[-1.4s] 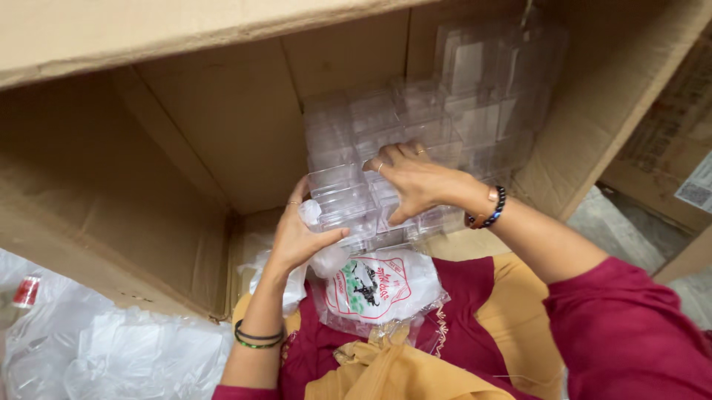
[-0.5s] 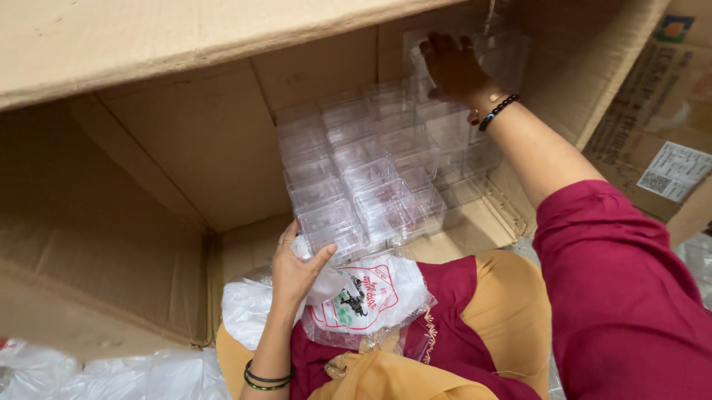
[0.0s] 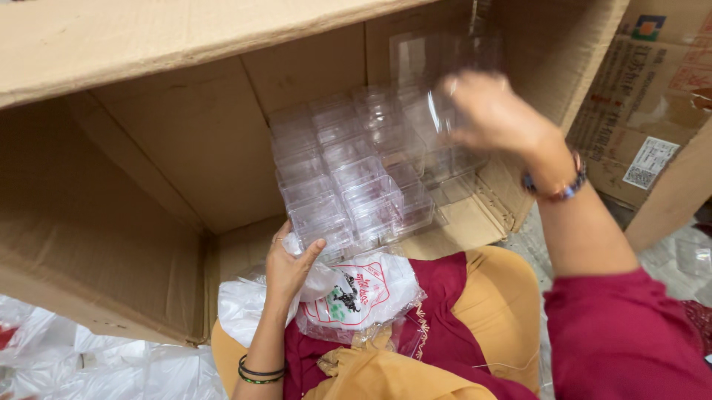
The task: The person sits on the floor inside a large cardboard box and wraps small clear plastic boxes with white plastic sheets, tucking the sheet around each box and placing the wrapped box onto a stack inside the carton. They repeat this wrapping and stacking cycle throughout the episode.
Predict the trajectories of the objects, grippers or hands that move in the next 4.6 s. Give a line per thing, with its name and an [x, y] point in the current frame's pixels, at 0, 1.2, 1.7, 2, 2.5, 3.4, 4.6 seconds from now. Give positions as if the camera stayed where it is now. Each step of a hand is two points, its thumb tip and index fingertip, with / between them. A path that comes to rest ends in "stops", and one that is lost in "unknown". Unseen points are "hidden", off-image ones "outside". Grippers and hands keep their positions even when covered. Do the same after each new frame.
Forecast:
bunch of white plastic bags: [314, 276] [313, 271] [315, 269] [313, 267] [311, 269] [318, 291] [405, 257]
small clear plastic box: [439, 113] [435, 200] [417, 195] [419, 194] [418, 203] [420, 200] [424, 211]
left hand: [324, 240]/[292, 220] [321, 239]/[289, 222] [319, 231]/[300, 217] [314, 229]/[297, 218] [311, 229]/[295, 221] [373, 267]/[369, 255] [404, 208]/[417, 216]
right hand: [448, 135]/[444, 94] [417, 195]/[463, 158] [400, 180]/[442, 154] [396, 194]/[444, 154] [399, 206]/[429, 173] [399, 196]/[425, 165] [401, 200]/[416, 166]

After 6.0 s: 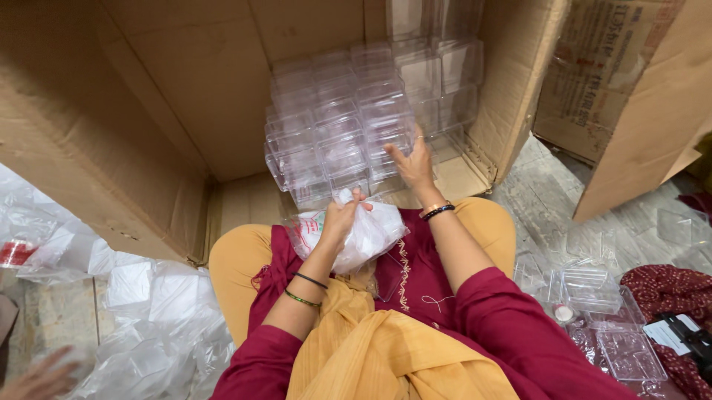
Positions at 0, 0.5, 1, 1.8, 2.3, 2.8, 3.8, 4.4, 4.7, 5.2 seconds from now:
bunch of white plastic bags: [362, 231] [292, 241] [304, 237] [316, 221] [315, 225] [304, 229] [293, 240] [306, 252] [311, 245] [292, 220]
small clear plastic box: [388, 133] [389, 131] [389, 126] [397, 122] [399, 121] [398, 125] [395, 132] stops
thin translucent plastic bag: hidden hidden hidden hidden hidden hidden [332, 262] [339, 272] [340, 277] [319, 206]
left hand: [358, 191]/[366, 199] [283, 207]/[280, 212] [298, 201]/[265, 182] [316, 188]/[291, 168] [311, 199]/[288, 185] [283, 197]/[283, 197] [311, 220]/[305, 227] [323, 239]/[326, 239] [325, 235]/[327, 244] [282, 173]/[282, 165]
right hand: [381, 141]/[405, 114] [381, 142]/[404, 112] [387, 144]/[409, 98] [397, 140]/[412, 105] [398, 136]/[412, 110] [400, 141]/[419, 110] [340, 217]/[339, 219] [348, 221]/[346, 223] [346, 229]/[345, 232] [345, 150]/[347, 147]

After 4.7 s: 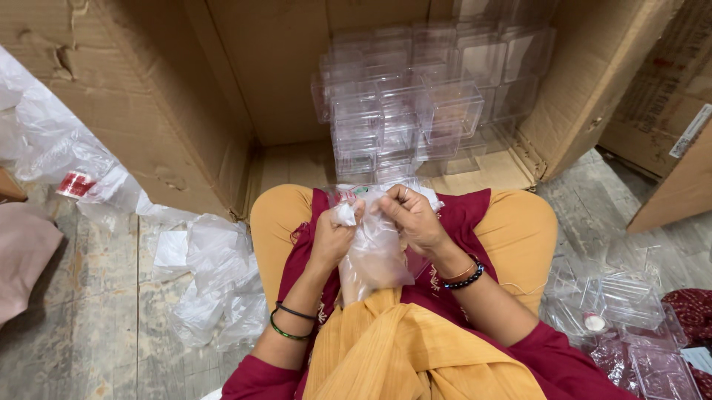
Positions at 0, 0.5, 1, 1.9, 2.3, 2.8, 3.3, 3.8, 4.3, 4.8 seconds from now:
bunch of white plastic bags: [347, 216] [332, 189] [309, 289] [254, 331] [236, 297] [167, 304] [215, 311] [145, 257] [366, 225] [370, 231]
thin translucent plastic bag: [373, 250] [360, 179] [328, 261] [223, 250] [204, 238] hidden hidden hidden hidden hidden
left hand: [363, 207]/[363, 217] [328, 142]/[330, 134] [291, 227]/[294, 229] [225, 255]/[260, 268] [184, 253]/[190, 256] [100, 269]/[92, 275] [272, 266]/[269, 246] [200, 236]/[181, 244] [378, 177]/[376, 162] [389, 182]/[383, 192]
right hand: [386, 204]/[384, 207] [395, 126]/[397, 123] [336, 225]/[332, 233] [371, 223]/[375, 218] [381, 202]/[387, 191] [372, 204]/[377, 192] [368, 207]/[371, 194] [430, 202]/[451, 171] [391, 195]/[390, 179] [416, 182]/[415, 191]

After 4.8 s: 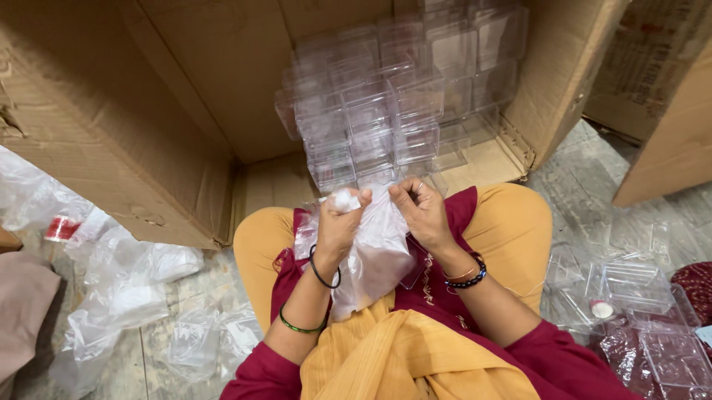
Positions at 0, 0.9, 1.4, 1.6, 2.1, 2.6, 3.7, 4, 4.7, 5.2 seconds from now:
bunch of white plastic bags: [354, 244] [315, 191] [275, 324] [266, 364] [242, 352] [276, 265] [330, 270] [289, 253] [286, 332] [280, 366]
thin translucent plastic bag: [378, 244] [330, 162] [288, 278] [283, 308] [222, 298] hidden hidden hidden hidden hidden
thin translucent plastic bag: hidden hidden hidden hidden hidden hidden [352, 240] [340, 228] [314, 270] [288, 278]
left hand: [368, 193]/[363, 203] [298, 110]/[301, 111] [248, 247]/[258, 245] [262, 285]/[279, 293] [211, 287]/[218, 314] [250, 206]/[265, 204] [320, 213]/[332, 212] [295, 187]/[302, 183] [259, 254]/[268, 256] [267, 299]/[294, 301]
right hand: [395, 189]/[396, 198] [345, 113]/[349, 114] [302, 237]/[303, 240] [291, 252]/[292, 251] [356, 218]/[345, 186] [345, 156]/[339, 147] [347, 196]/[347, 203] [355, 180]/[356, 181] [305, 252]/[305, 255] [282, 281]/[278, 272]

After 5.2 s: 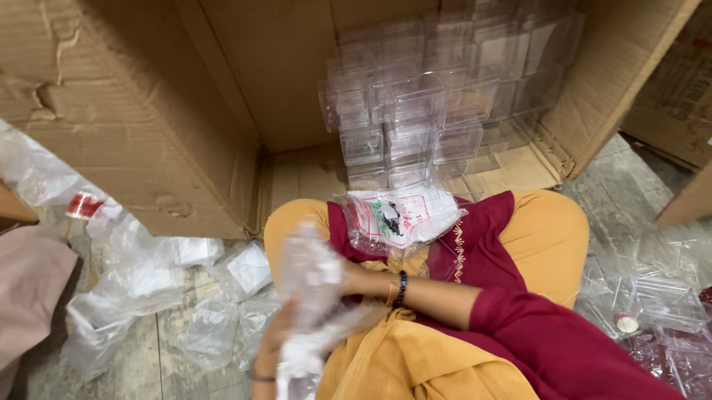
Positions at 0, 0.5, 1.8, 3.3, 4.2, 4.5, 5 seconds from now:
bunch of white plastic bags: [300, 361] [207, 277] [355, 240] [331, 319] [305, 235] [353, 214] [376, 191]
thin translucent plastic bag: [309, 272] [168, 272] hidden hidden hidden hidden hidden
thin translucent plastic bag: hidden hidden [391, 224] [365, 276] hidden hidden hidden
left hand: [290, 293]/[315, 297] [223, 257]/[215, 277] [377, 195]/[378, 203] [326, 272]/[354, 267] [281, 181]/[282, 167] [338, 131]/[341, 124] [397, 166]/[392, 161]
right hand: [309, 275]/[304, 266] [368, 224]/[370, 221] [410, 185]/[409, 193] [336, 218]/[335, 221] [417, 124]/[454, 94] [453, 114]/[480, 92] [418, 173]/[415, 167]

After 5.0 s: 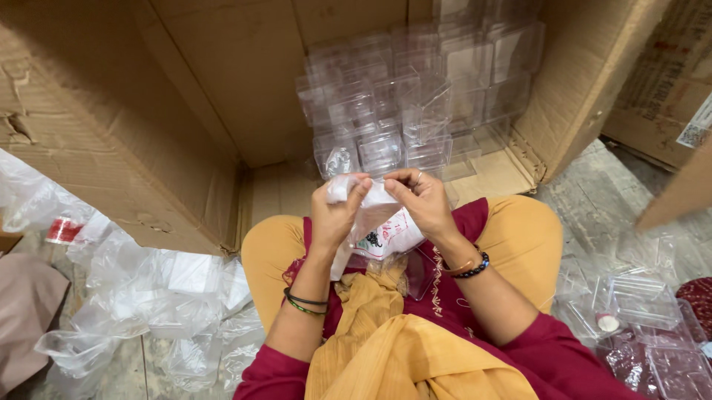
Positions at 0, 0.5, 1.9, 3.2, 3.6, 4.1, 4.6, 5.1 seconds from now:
bunch of white plastic bags: [347, 206] [375, 199] [306, 335] [340, 221] [350, 208] [310, 228] [322, 209] [267, 366]
thin translucent plastic bag: [375, 206] [397, 224] [340, 292] hidden hidden hidden hidden hidden
thin translucent plastic bag: hidden hidden hidden hidden [373, 242] [351, 242] [347, 215] [314, 307]
left hand: [366, 180]/[362, 175] [390, 176]/[386, 185] [310, 277]/[325, 274] [340, 174]/[338, 173] [362, 185]/[360, 192] [327, 177]/[332, 176] [303, 171]/[308, 169] [282, 302]/[299, 308]
right hand: [389, 186]/[387, 180] [418, 175]/[415, 178] [320, 227]/[321, 232] [391, 153]/[389, 133] [393, 172]/[389, 176] [400, 168]/[396, 164] [364, 153]/[364, 161] [304, 246]/[306, 250]

